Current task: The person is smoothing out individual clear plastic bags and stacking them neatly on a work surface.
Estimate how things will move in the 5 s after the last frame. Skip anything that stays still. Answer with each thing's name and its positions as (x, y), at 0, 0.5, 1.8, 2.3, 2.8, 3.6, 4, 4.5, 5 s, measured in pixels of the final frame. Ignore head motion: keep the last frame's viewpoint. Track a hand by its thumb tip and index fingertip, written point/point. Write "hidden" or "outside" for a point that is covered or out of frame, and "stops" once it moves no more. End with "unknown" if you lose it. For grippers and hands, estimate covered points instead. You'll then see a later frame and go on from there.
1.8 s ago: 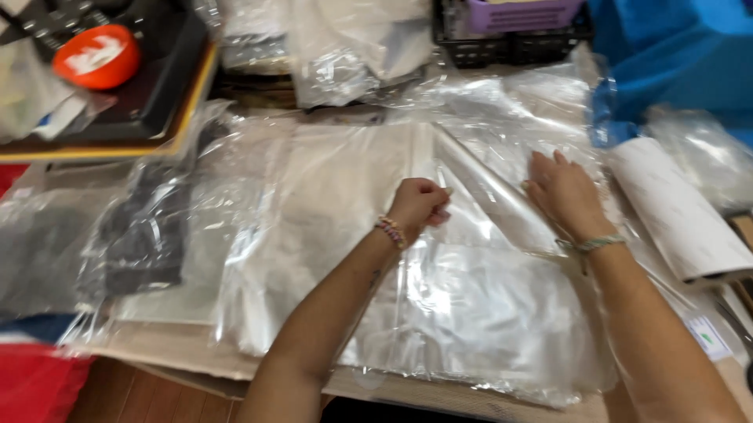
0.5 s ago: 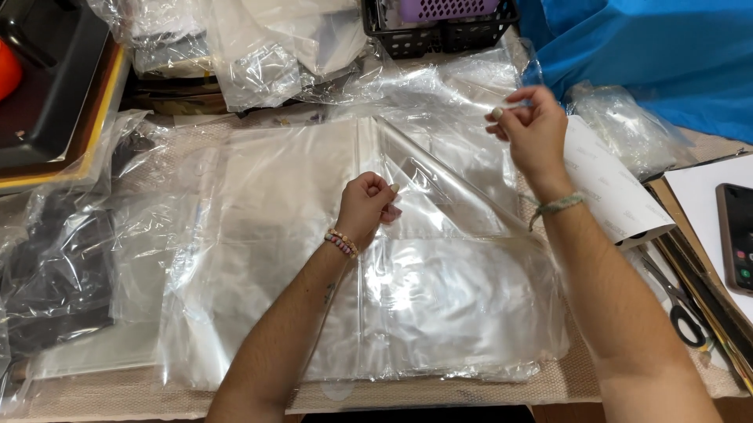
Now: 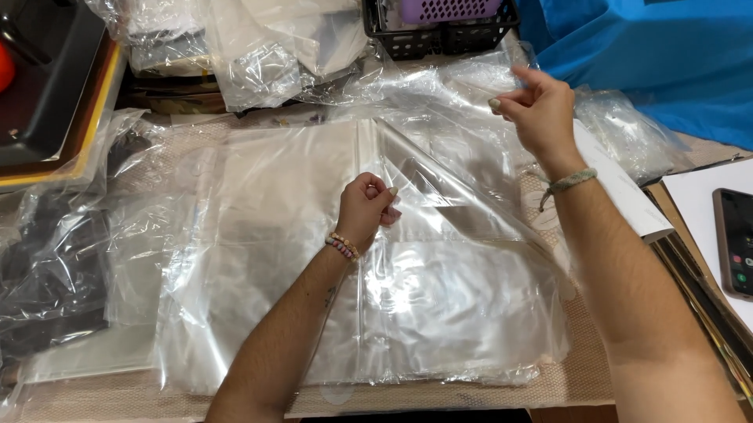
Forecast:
left hand: (395, 190)/(384, 195) (383, 169)/(400, 195) (399, 192)/(399, 197) (398, 194)/(397, 199) (398, 193)/(398, 198) (396, 189)/(395, 195) (383, 189)/(408, 158) (382, 147)/(420, 118) (384, 146)/(401, 134)
right hand: (490, 102)/(511, 68) (400, 220)/(401, 221) (471, 139)/(485, 113) (461, 140)/(463, 109) (439, 125)/(437, 109) (422, 167)/(427, 124) (446, 142)/(438, 144) (465, 178)/(442, 167) (472, 183)/(453, 146)

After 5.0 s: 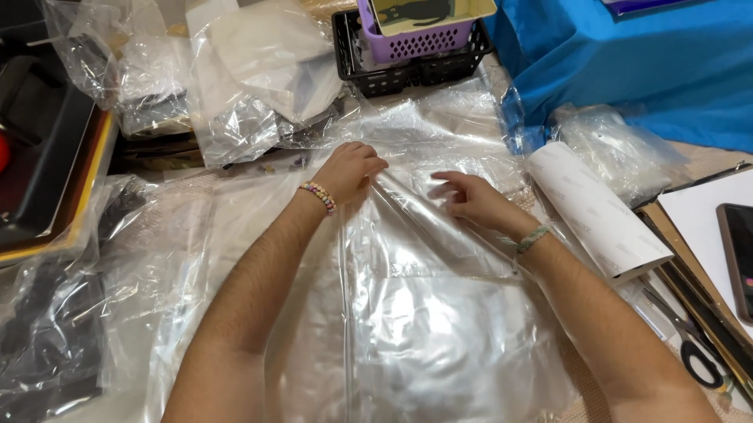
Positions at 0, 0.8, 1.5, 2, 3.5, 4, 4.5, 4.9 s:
bunch of clear plastic bags: (440, 291) (435, 287) (433, 278) (432, 290) (431, 292) (430, 289) (422, 291) (418, 292)
left hand: (366, 181)/(382, 168) (385, 158)/(370, 165) (382, 174)/(392, 141) (373, 207)/(374, 210) (460, 264)/(483, 239) (458, 254)/(478, 247) (477, 244)/(487, 235) (404, 241)/(419, 222)
right hand: (451, 215)/(429, 179) (462, 224)/(460, 228) (453, 193)/(442, 179) (431, 245)/(406, 227) (472, 216)/(477, 217) (481, 217)/(482, 219) (471, 193)/(470, 186) (418, 244)/(418, 238)

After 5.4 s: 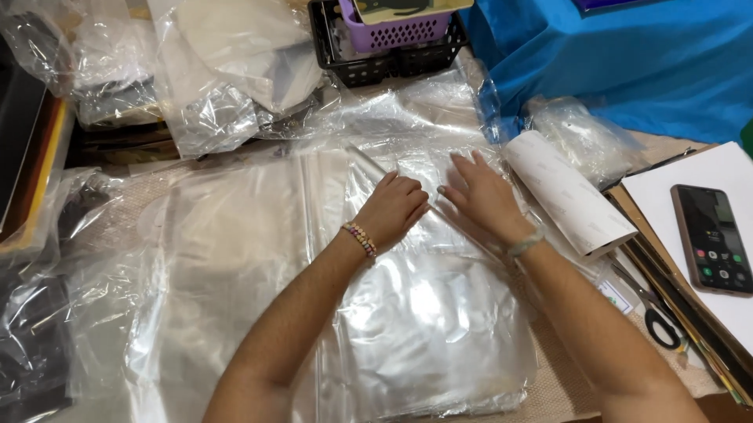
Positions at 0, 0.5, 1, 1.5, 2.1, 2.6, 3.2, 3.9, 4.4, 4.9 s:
left hand: (430, 206)/(424, 204) (428, 205)/(425, 201) (428, 205)/(427, 201) (403, 180)/(412, 162) (429, 211)/(427, 204) (428, 210)/(427, 204) (424, 190)/(430, 176) (427, 190)/(427, 179) (431, 183)/(425, 175) (417, 187)/(420, 183)
right hand: (442, 192)/(449, 158) (436, 186)/(459, 147) (468, 154)/(467, 159) (448, 165)/(445, 176) (442, 188)/(439, 160) (436, 188)/(456, 159) (443, 160)/(452, 143) (464, 169)/(472, 154) (445, 183)/(436, 176) (432, 205)/(434, 189)

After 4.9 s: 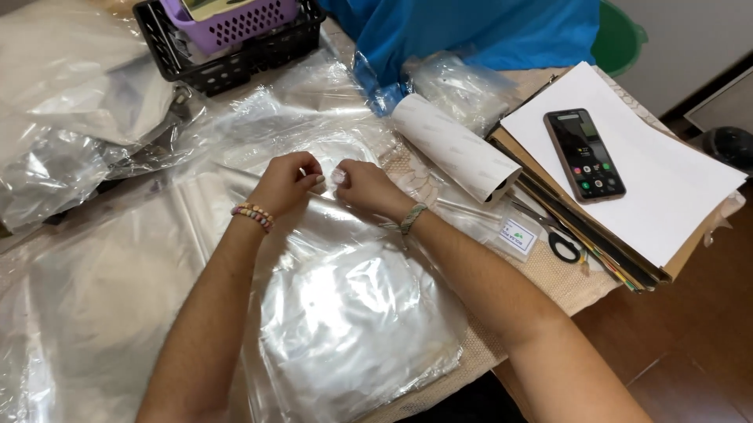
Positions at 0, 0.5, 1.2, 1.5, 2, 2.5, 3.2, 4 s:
bunch of clear plastic bags: (335, 276) (344, 280) (350, 287) (348, 282) (342, 272) (335, 275) (339, 268) (337, 269)
left hand: (319, 181)/(320, 176) (322, 177)/(326, 175) (307, 166)/(316, 168) (324, 179)/(314, 154) (371, 245)/(381, 219) (373, 237)/(380, 229) (230, 231)/(225, 217) (328, 209)/(319, 192)
right hand: (337, 195)/(336, 178) (330, 184)/(334, 183) (352, 206)/(358, 210) (365, 192)/(365, 189) (360, 179)/(358, 177) (347, 130)/(348, 133) (293, 245)/(296, 247) (338, 187)/(326, 158)

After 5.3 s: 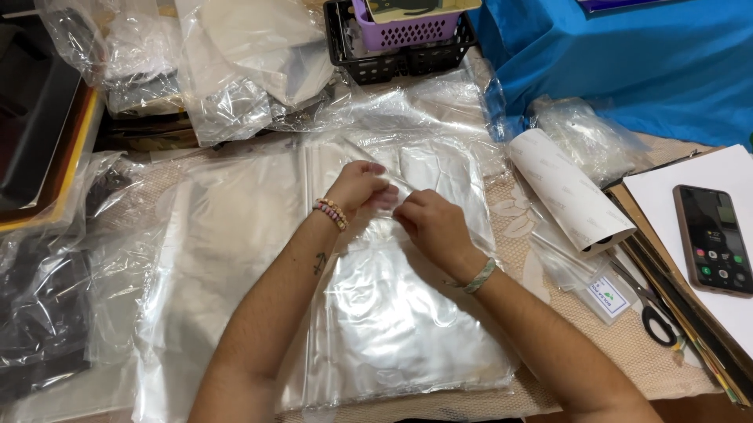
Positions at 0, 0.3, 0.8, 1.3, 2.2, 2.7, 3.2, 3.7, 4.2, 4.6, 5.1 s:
left hand: (388, 181)/(383, 171) (376, 189)/(371, 186) (370, 196)/(354, 186) (375, 202)/(381, 192) (382, 191)/(373, 197) (372, 199)/(368, 204) (374, 199)/(370, 203) (377, 202)/(371, 201) (379, 202)/(372, 199) (386, 203)/(388, 196) (385, 204)/(388, 212)
right hand: (402, 215)/(398, 215) (432, 194)/(447, 152) (432, 181)/(454, 149) (429, 182)/(440, 150) (405, 211)/(408, 219) (432, 191)/(447, 157) (438, 191)/(450, 162) (448, 183)/(467, 163) (433, 170)/(447, 144) (418, 184)/(412, 147) (386, 215)/(377, 181)

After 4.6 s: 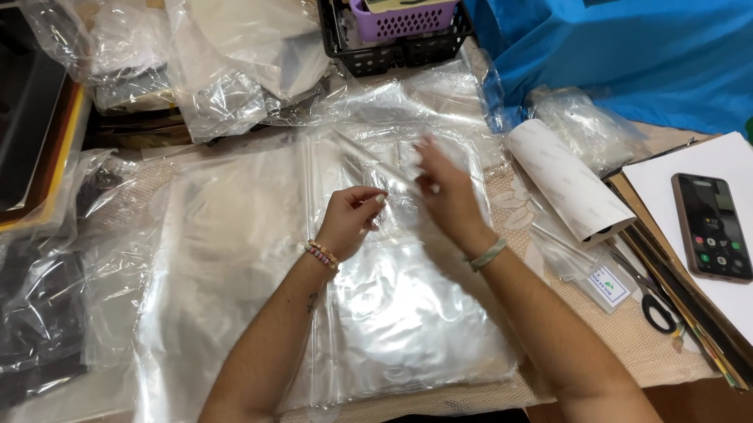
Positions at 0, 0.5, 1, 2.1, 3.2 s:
left hand: (385, 199)/(387, 192) (383, 200)/(387, 208) (376, 210)/(379, 211) (393, 210)/(388, 215) (394, 210)/(388, 214)
right hand: (417, 179)/(412, 142) (386, 212)/(376, 177) (382, 223)/(370, 188) (661, 201)/(691, 170) (676, 217)/(730, 187)

